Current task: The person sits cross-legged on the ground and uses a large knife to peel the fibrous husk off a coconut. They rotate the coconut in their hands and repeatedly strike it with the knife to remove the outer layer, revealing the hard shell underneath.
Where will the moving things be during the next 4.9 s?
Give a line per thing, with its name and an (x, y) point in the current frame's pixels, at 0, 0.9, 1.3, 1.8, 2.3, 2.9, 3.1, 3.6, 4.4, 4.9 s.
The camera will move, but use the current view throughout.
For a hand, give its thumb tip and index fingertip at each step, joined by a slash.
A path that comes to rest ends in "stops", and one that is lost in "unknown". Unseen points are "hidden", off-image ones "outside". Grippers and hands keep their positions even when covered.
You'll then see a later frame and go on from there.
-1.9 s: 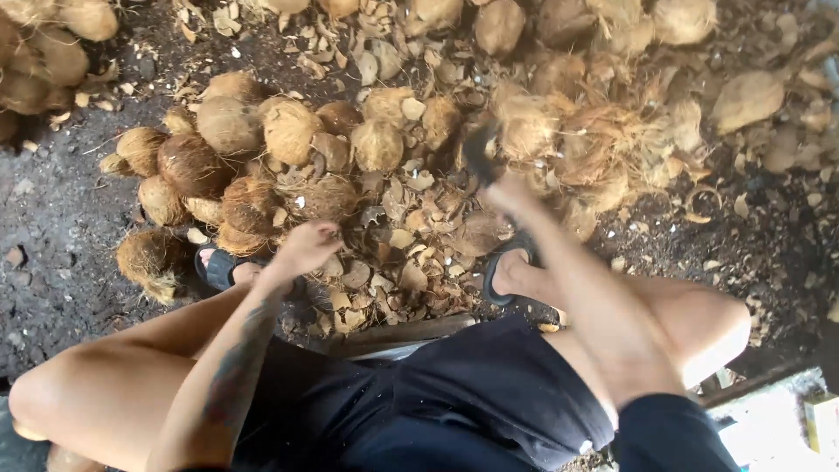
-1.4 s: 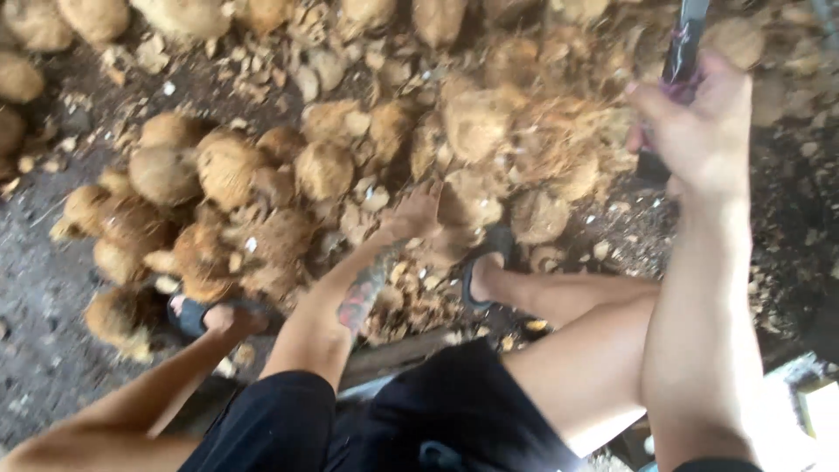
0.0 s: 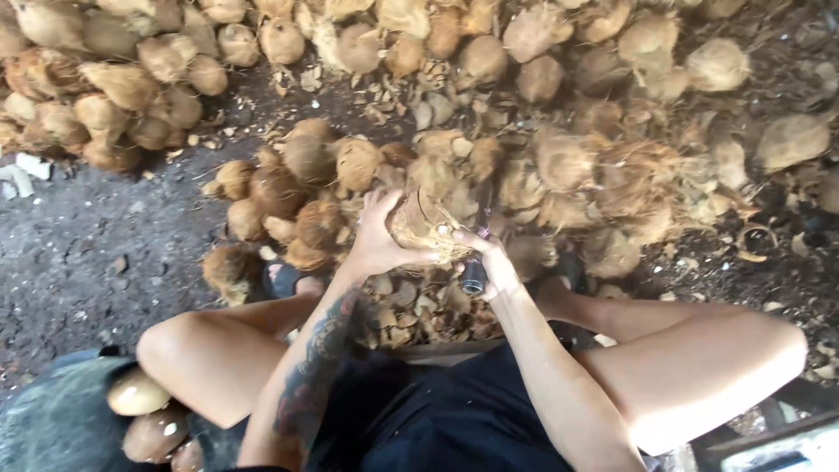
large curved knife: (482, 233) (434, 303) (627, 395) (534, 261) (472, 264) (499, 254) (516, 211) (524, 233) (514, 249) (514, 249)
pale fibrous coconut: (422, 226) (390, 240) (397, 251) (399, 245) (397, 246) (392, 248) (408, 261) (428, 276) (416, 270) (431, 279)
left hand: (439, 265)/(413, 202) (349, 223)/(368, 212) (365, 249)/(370, 236) (360, 239)/(372, 226) (354, 240)/(378, 232) (348, 240)/(375, 227) (369, 245)/(399, 237) (400, 244)/(427, 248) (389, 228)/(416, 230) (418, 282)/(445, 241)
right hand: (450, 234)/(460, 230) (435, 332)/(444, 351) (469, 343)/(465, 342) (457, 344)/(455, 360) (448, 338)/(449, 368) (484, 285)/(473, 323) (497, 245)/(512, 257) (516, 269)/(532, 259) (403, 249)/(412, 237) (511, 192)/(478, 221)

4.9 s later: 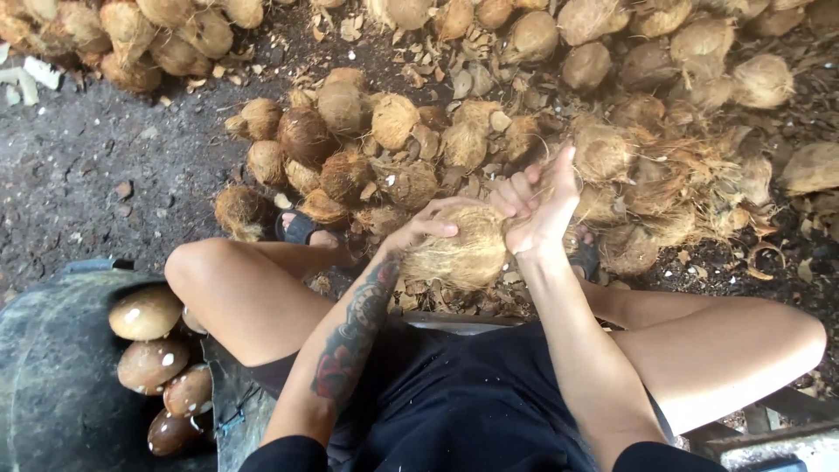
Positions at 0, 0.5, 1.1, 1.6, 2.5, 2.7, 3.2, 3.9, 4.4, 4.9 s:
pale fibrous coconut: (459, 245) (508, 229) (480, 236) (486, 219) (479, 245) (475, 259) (457, 212) (482, 255) (467, 238) (483, 240)
tuft of coconut husk fibers: hidden hidden hidden hidden (527, 222) (520, 226) (558, 217) (523, 255) (701, 211) hidden
left hand: (462, 239)/(491, 203) (500, 210)/(504, 184) (465, 207)/(482, 213) (475, 179)/(494, 193) (459, 219)/(474, 207) (496, 259)/(513, 218) (439, 180)/(464, 192) (472, 218)/(489, 222) (459, 242)/(471, 212) (492, 263)/(484, 208)
right hand: (578, 156)/(538, 183) (651, 145)/(605, 160) (707, 119)/(702, 147) (521, 166)/(516, 155) (572, 147)/(545, 201) (560, 152)/(534, 208) (595, 178)/(587, 182) (565, 183)/(536, 239) (785, 157)/(731, 192) (510, 201)/(512, 211)

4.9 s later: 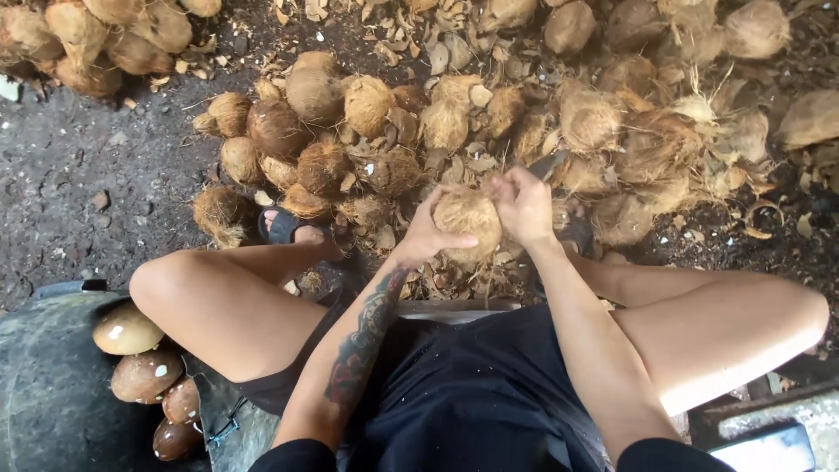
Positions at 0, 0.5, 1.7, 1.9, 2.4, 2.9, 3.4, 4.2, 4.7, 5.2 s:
large curved knife: (547, 170) (547, 170) (547, 170) (547, 170) (547, 170) (547, 170) (534, 198) (434, 267) (426, 270) (498, 268)
pale fibrous coconut: (468, 224) (468, 221) (447, 193) (455, 192) (444, 203) (422, 196) (407, 195) (414, 214) (404, 212) (413, 202)
left hand: (478, 248)/(467, 191) (472, 259)/(455, 197) (429, 154)/(443, 165) (446, 146)/(450, 159) (417, 176)/(444, 176) (387, 154)/(428, 147) (379, 152)/(413, 157) (389, 188)/(413, 184) (384, 191)/(410, 186) (400, 194)/(409, 165)
right hand: (495, 180)/(498, 191) (516, 184)/(512, 170) (606, 121)/(617, 82) (453, 216)/(454, 162) (629, 138)/(640, 148) (615, 177)/(644, 154) (538, 209)/(537, 217) (468, 305)/(471, 305) (466, 304)/(468, 308) (485, 409)/(501, 390)

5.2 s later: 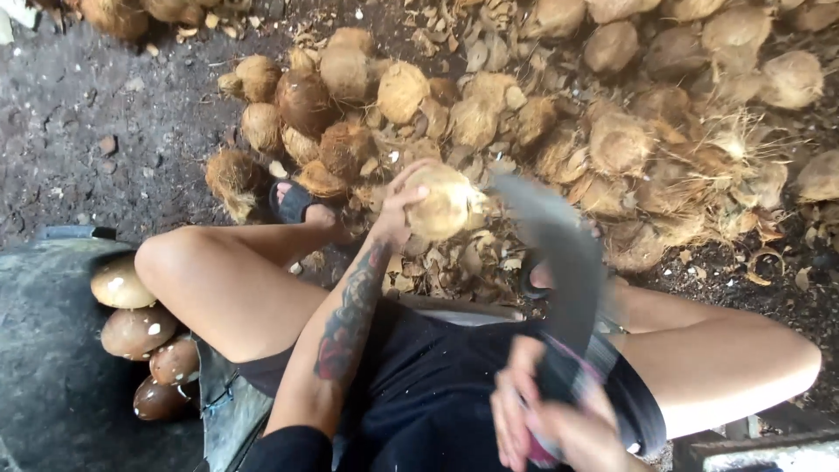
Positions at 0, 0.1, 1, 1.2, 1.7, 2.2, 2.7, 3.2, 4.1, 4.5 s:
large curved knife: (566, 282) (714, 325) (471, 253) (466, 257) (606, 224) (502, 274) (473, 261) (601, 198) (461, 271) (506, 251)
pale fibrous coconut: (439, 202) (430, 208) (428, 211) (430, 205) (430, 207) (418, 200) (427, 202) (431, 198) (422, 207) (410, 200)
left hand: (428, 192)/(439, 164) (413, 182)/(424, 176) (407, 179)/(428, 184) (403, 175)/(423, 178) (404, 174)/(428, 170) (385, 171)/(413, 170) (397, 172)/(418, 177) (405, 176)/(425, 165) (398, 173)/(419, 176) (380, 158)/(418, 158)
right hand: (524, 419)/(533, 402) (532, 426)/(550, 418) (476, 309)/(478, 313) (469, 316)/(470, 313) (492, 304)/(504, 301) (488, 307)/(489, 313) (474, 307)/(481, 317) (492, 290)/(500, 281) (459, 305)/(457, 304) (489, 277)/(492, 286)

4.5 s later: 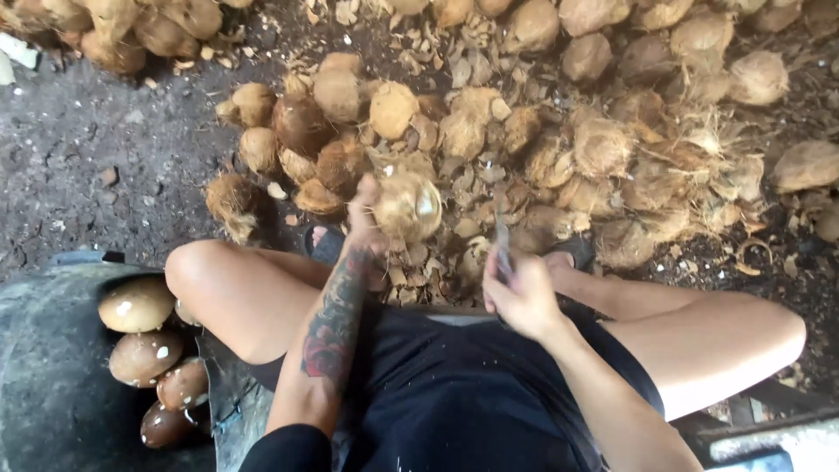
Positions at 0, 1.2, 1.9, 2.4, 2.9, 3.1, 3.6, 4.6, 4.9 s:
large curved knife: (502, 246) (474, 255) (503, 264) (499, 280) (467, 258) (502, 258) (474, 252) (462, 256) (440, 246)
pale fibrous coconut: (408, 207) (422, 202) (416, 200) (403, 198) (411, 207) (416, 209) (422, 212) (423, 217) (417, 196)
left hand: (377, 168)/(414, 167) (419, 189)/(421, 165) (394, 165)/(428, 179) (371, 166)/(407, 165) (385, 184)/(414, 184) (384, 182)/(417, 182) (401, 185)/(420, 184) (411, 194)/(424, 189) (393, 173)/(413, 166)
right hand: (488, 276)/(491, 284) (457, 294)/(471, 301) (494, 294)/(497, 298) (490, 305)/(492, 316) (474, 301)/(473, 312) (492, 278)/(498, 303) (475, 309)/(478, 313) (471, 302)/(476, 310) (441, 305)/(441, 305)

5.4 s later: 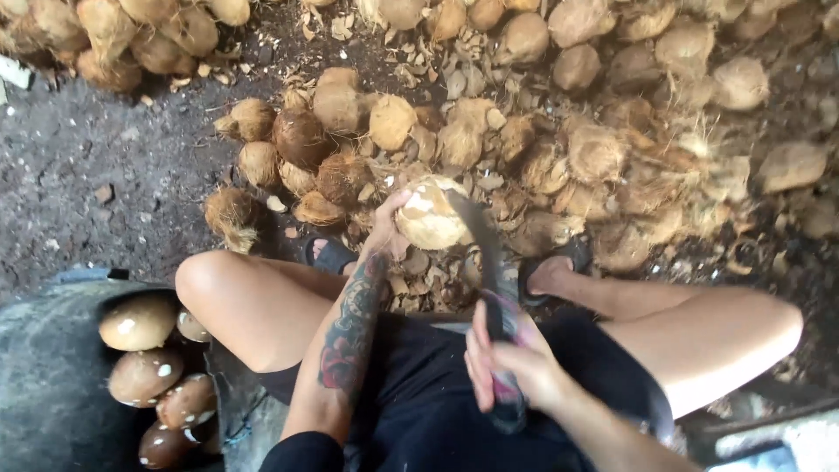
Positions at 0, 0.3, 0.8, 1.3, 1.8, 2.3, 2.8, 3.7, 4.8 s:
large curved knife: (493, 269) (608, 380) (586, 208) (467, 264) (621, 166) (461, 259) (684, 352) (495, 274) (578, 367)
pale fibrous coconut: (433, 212) (429, 217) (415, 204) (424, 211) (421, 205) (419, 223) (417, 220) (420, 225) (418, 230)
left hand: (406, 190)/(431, 187) (409, 195)/(429, 195) (401, 188)/(404, 180) (398, 193)/(413, 191) (388, 188)/(433, 190) (399, 199)/(412, 198) (395, 196)/(411, 192) (396, 196)/(418, 196) (399, 204)/(418, 208)
right hand: (476, 354)/(488, 350) (446, 251)/(449, 251) (513, 302)/(522, 307) (470, 323)/(471, 323) (510, 228)/(516, 229) (464, 301)/(466, 309) (503, 319)/(511, 327) (487, 304)/(489, 317) (483, 302)/(479, 307)

